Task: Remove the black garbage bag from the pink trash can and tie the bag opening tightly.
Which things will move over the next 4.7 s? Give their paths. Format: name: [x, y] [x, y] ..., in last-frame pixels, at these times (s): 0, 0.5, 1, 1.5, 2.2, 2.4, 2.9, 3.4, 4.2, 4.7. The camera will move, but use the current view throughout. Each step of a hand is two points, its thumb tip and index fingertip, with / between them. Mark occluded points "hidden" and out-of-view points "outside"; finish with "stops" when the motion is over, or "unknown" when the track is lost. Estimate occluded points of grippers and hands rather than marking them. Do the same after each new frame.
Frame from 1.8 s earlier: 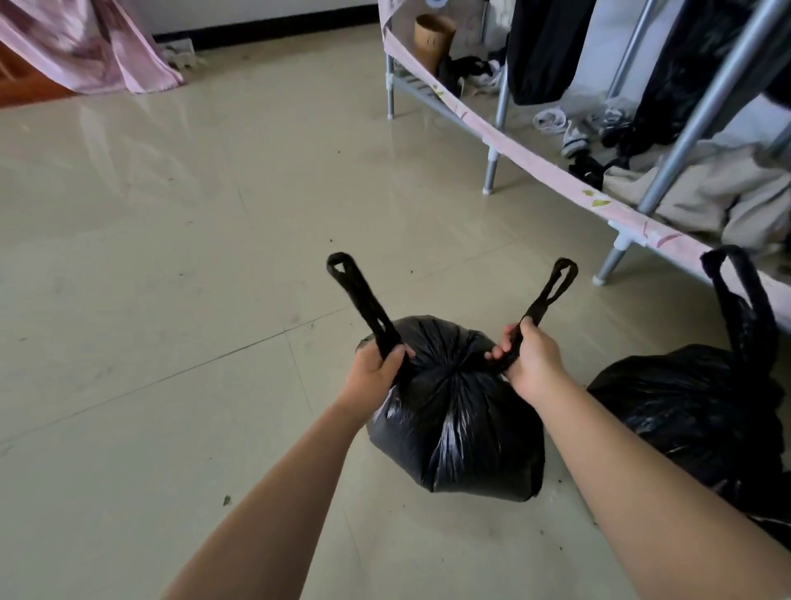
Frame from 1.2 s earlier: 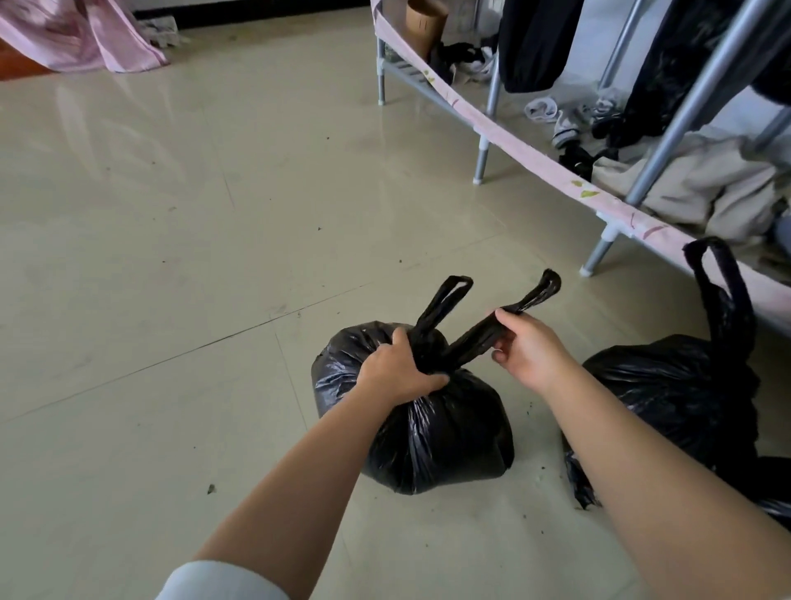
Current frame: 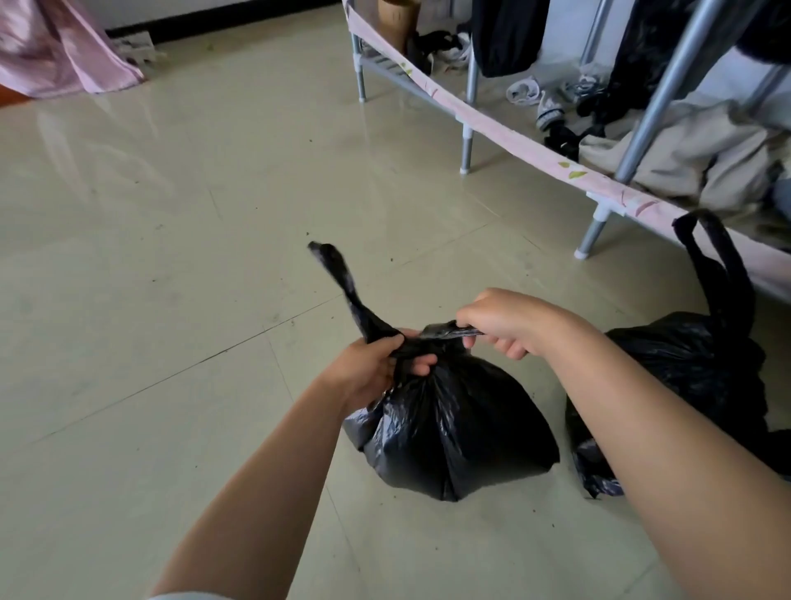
black garbage bag: [447, 418] [426, 397] [438, 403] [449, 417] [450, 442] [453, 445] [448, 448] [443, 450] [548, 456] [585, 443]
black garbage bag: [779, 453] [779, 453] [779, 453] [779, 453] [779, 453] [779, 453] [779, 453] [779, 453] [779, 453] outside
left hand: [403, 340]/[422, 338] [421, 354]/[405, 348] [418, 373]/[415, 360] [392, 350]/[407, 339] [418, 380]/[414, 367] [408, 381]/[420, 374] [361, 316]/[359, 350] [365, 351]/[367, 376] [739, 326]/[705, 317] [747, 299]/[719, 289]
right hand: [466, 325]/[468, 343] [452, 362]/[465, 395] [459, 367]/[441, 367] [458, 365]/[459, 375] [471, 373]/[461, 377] [450, 364]/[428, 344] [447, 368]/[447, 368] [462, 407]/[467, 407] outside outside

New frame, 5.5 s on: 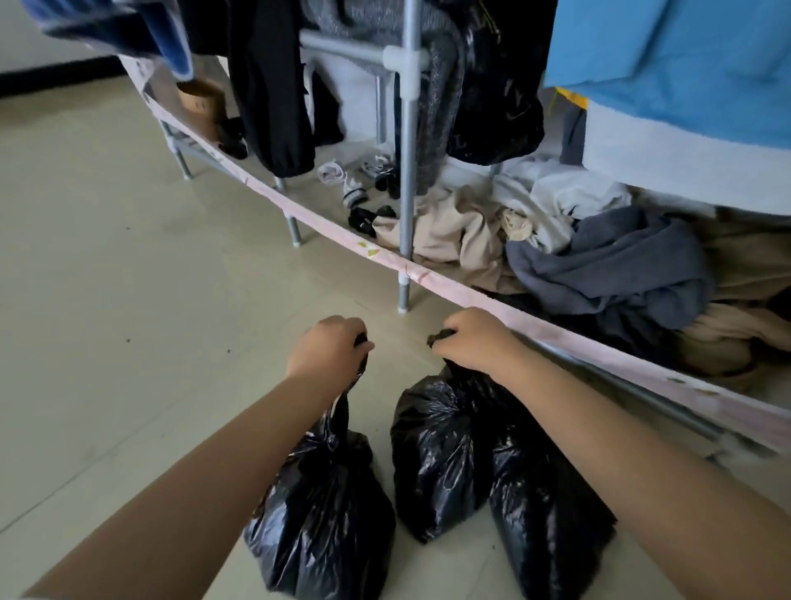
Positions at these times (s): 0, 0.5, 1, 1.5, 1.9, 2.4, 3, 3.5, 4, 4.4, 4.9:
black garbage bag: [324, 513] outside hidden hidden outside outside outside outside outside outside outside
black garbage bag: [441, 448] [212, 339] hidden outside outside outside outside outside outside outside [213, 11]
black garbage bag: [550, 507] [323, 285] hidden outside outside outside outside outside outside outside outside
left hand: [365, 335]/[354, 338] outside unknown
right hand: [436, 344]/[458, 340] [100, 139]/[205, 145] unknown

